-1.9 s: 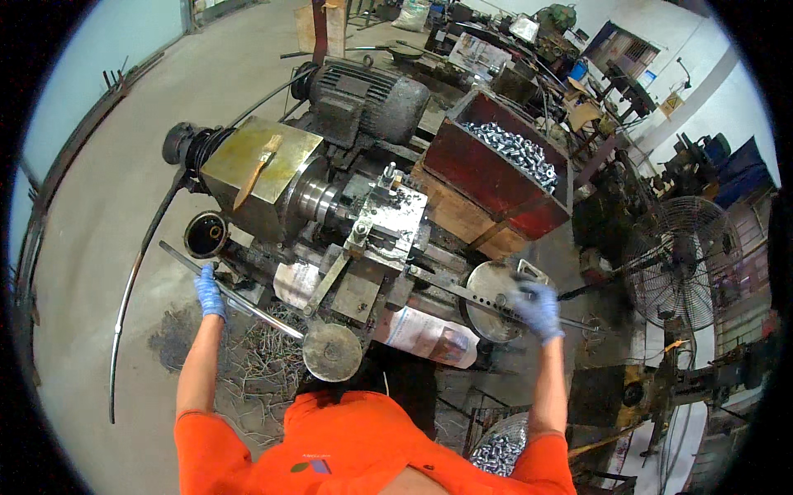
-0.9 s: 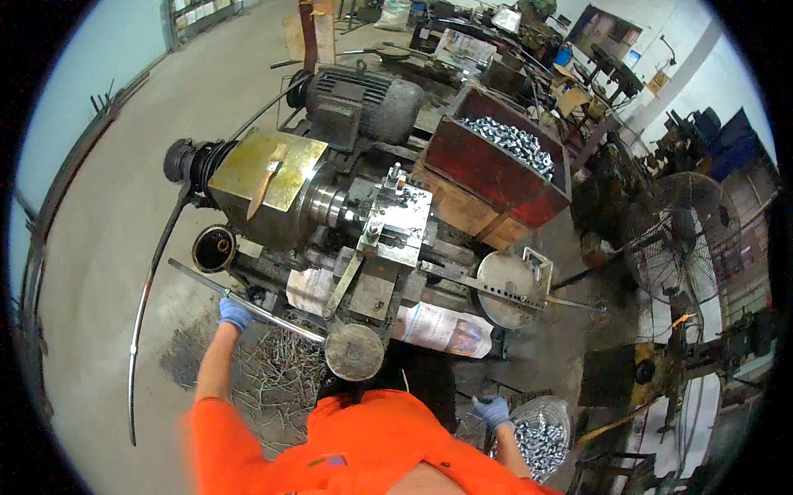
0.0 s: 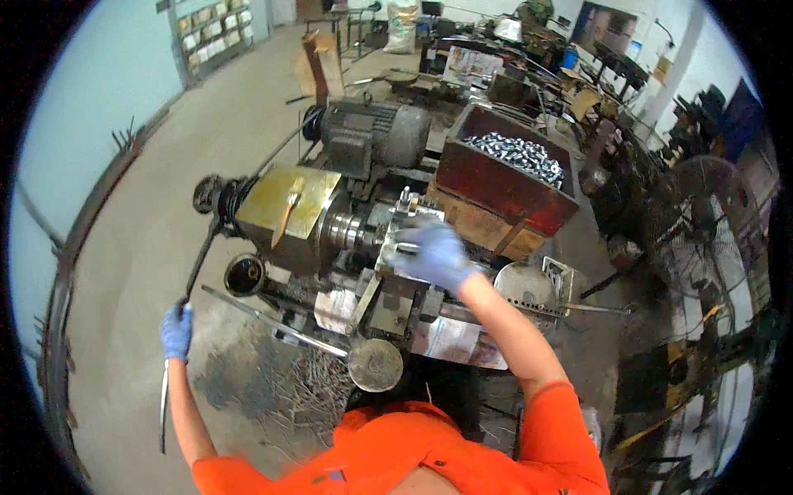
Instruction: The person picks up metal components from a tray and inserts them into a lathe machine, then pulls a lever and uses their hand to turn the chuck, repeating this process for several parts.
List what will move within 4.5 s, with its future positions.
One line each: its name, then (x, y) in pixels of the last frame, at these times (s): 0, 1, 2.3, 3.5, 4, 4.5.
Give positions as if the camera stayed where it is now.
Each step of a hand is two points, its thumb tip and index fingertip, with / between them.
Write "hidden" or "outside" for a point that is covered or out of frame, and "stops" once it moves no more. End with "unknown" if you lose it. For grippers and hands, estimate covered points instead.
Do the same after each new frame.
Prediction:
long curved clamping lever: (186, 297) (194, 330) (213, 322) stops
wooden-handled brush: (287, 212) (287, 212) (313, 231) (297, 210) stops
small metal bushing: (370, 236) (429, 198) hidden hidden hidden hidden
small metal bushing: hidden hidden hidden (544, 437) (457, 332) (449, 316)
left hand: (191, 307)/(188, 300) (233, 284)/(210, 266) (310, 254)/(307, 239) (240, 261)/(237, 258) (452, 324)/(456, 334) (437, 308)/(456, 322)
right hand: (391, 256)/(404, 244) (417, 199)/(435, 197) (525, 345)/(532, 341) (556, 431)/(564, 440) (485, 364)/(490, 348) (446, 353)/(451, 335)

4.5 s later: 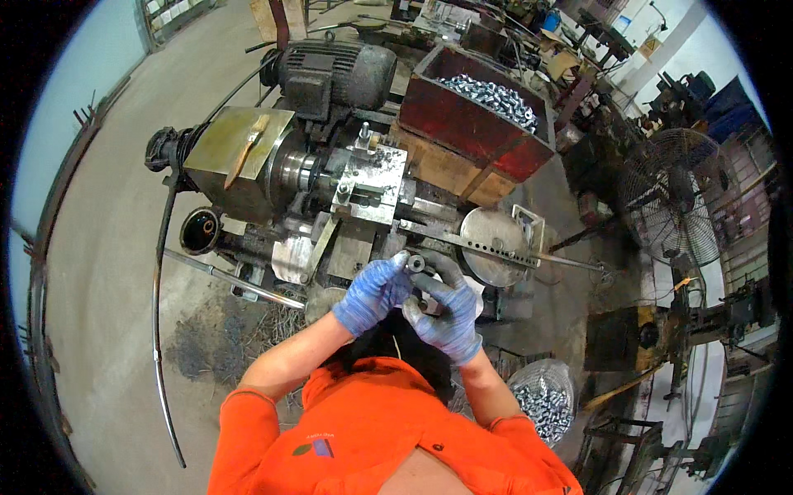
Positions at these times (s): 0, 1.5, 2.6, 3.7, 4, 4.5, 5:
long curved clamping lever: (157, 295) (157, 295) (115, 268) (119, 277) stops
steel feed lever with large disc: (564, 260) (564, 260) (564, 260) (550, 261) (557, 264) (548, 323) (545, 337)
small metal bushing: (415, 264) (333, 181) (344, 178) (329, 178) stops
left hand: (399, 251)/(421, 267) (145, 325)/(143, 327) (117, 327)/(112, 316) (225, 285)/(218, 283) (181, 266)/(183, 268) (203, 245)/(209, 251) (198, 248)/(203, 252)
right hand: (410, 302)/(415, 281) (313, 197)/(339, 190) (313, 197)/(336, 188) (553, 267)/(564, 263) (561, 276)/(576, 262) (568, 369)/(575, 376) (559, 398)/(568, 403)

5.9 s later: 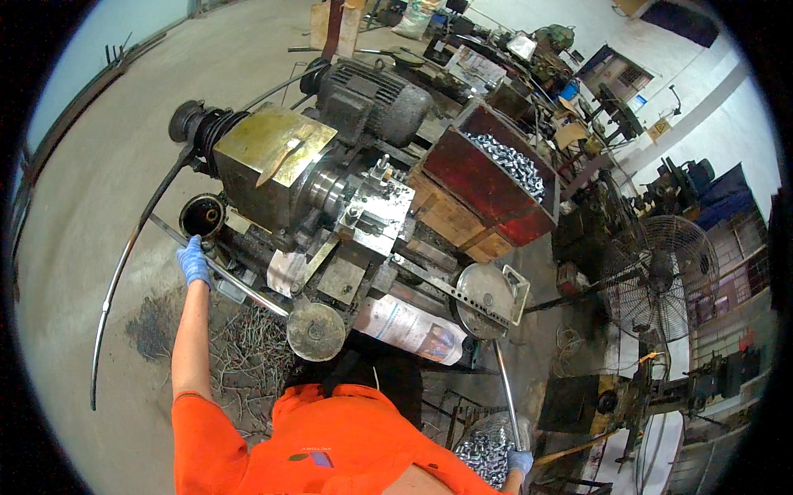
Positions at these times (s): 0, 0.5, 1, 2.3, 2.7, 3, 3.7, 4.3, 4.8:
steel feed lever with large disc: (507, 389) (506, 387) (505, 388) (504, 393) (501, 393) (501, 394) (505, 384) (540, 325) (545, 331)
lathe tool slide block: (377, 210) (376, 211) (376, 210) (379, 211) (377, 211) (379, 210) (385, 211) (401, 216) (387, 214)
left hand: (196, 234)/(199, 242) (197, 233)/(199, 242) (196, 233)/(201, 239) (192, 232)/(196, 236) (191, 233)/(195, 236) (192, 232)/(197, 236) (189, 234)/(194, 238) (192, 242)/(199, 249) (236, 282)/(224, 284)
right hand: (514, 448)/(521, 453) (512, 450)/(518, 456) (508, 453)/(518, 457) (503, 454)/(509, 460) (501, 457)/(508, 461) (499, 457)/(507, 463) (492, 424)/(506, 426) (532, 336)/(552, 331) (503, 377)/(510, 378)

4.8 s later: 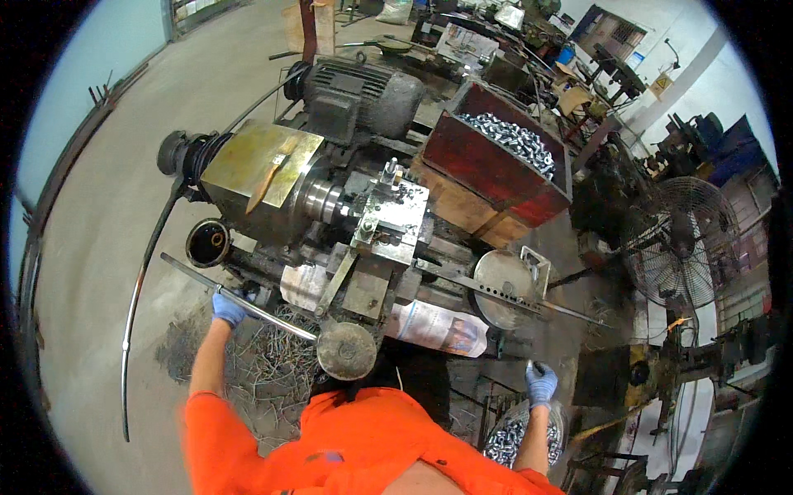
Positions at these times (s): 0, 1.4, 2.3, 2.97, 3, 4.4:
long curved clamping lever: (140, 280) (140, 280) (169, 298) (160, 308) stops
small metal bushing: (346, 210) (346, 210) (341, 203) (498, 150) (507, 145) hidden
left hand: (255, 297)/(244, 300) (237, 321)/(234, 321) (162, 325)/(157, 337) (192, 263)/(174, 243) (204, 249)/(183, 226) (261, 200)/(256, 186)
right hand: (532, 364)/(539, 365) (374, 259)/(376, 265) (323, 218)/(351, 214) (474, 149)/(493, 148) (487, 150)/(505, 146) (528, 347)/(536, 348)

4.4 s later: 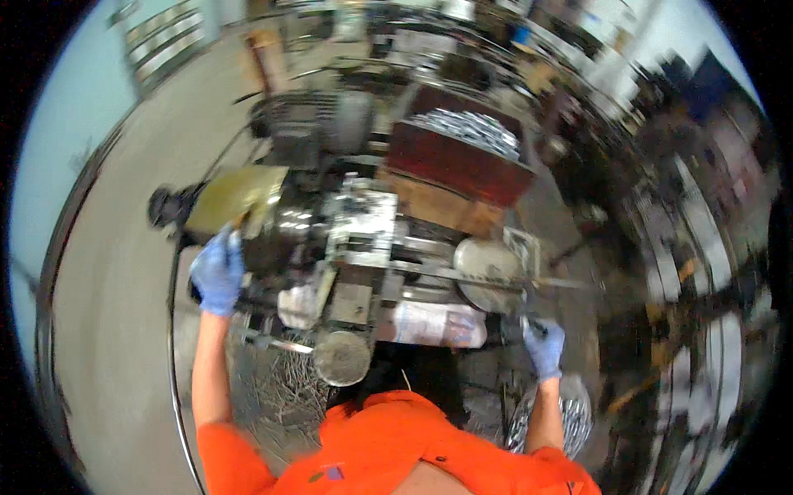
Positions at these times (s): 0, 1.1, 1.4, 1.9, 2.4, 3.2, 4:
long curved clamping lever: (171, 334) (171, 334) (171, 334) (171, 334) (171, 334) (171, 334) (138, 337)
small metal bushing: hidden (522, 405) (540, 395) (437, 321) (403, 299) (328, 227) (339, 222)
left hand: (234, 238)/(228, 227) (172, 262)/(172, 267) (170, 271)/(173, 279) (429, 325)/(419, 309) (392, 310)/(390, 310) (154, 380)/(149, 378) (138, 371)/(135, 368)
right hand: (523, 323)/(532, 322) (529, 404)/(541, 405) (541, 392)/(549, 394) (442, 359)/(448, 336) (389, 345)/(390, 330) (308, 252)/(328, 238) (300, 249)/(325, 238)

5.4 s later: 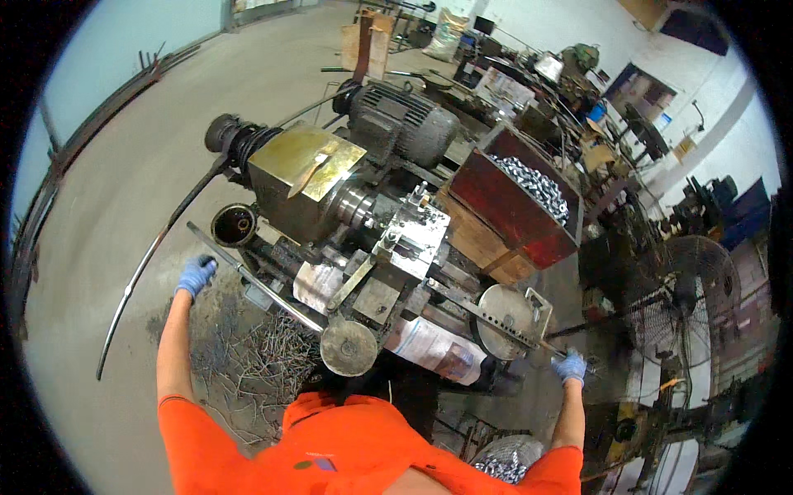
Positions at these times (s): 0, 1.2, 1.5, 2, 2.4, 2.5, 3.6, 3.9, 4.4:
steel feed lever with large disc: (555, 353) (526, 411) (525, 411) (523, 411) (523, 413) (522, 412) (515, 420) stops
lathe tool slide block: (413, 236) (402, 234) (402, 232) (403, 232) (403, 233) (401, 232) (393, 229) stops
left hand: (215, 265)/(214, 262) (223, 237)/(227, 242) stops
right hand: (555, 358)/(570, 350) (529, 468)/(533, 475) (526, 467)/(533, 474) (523, 469)/(531, 475) (521, 471)/(529, 477) (521, 470)/(529, 476) (515, 475)/(524, 481) (513, 475)/(522, 483) (507, 479)/(517, 484)

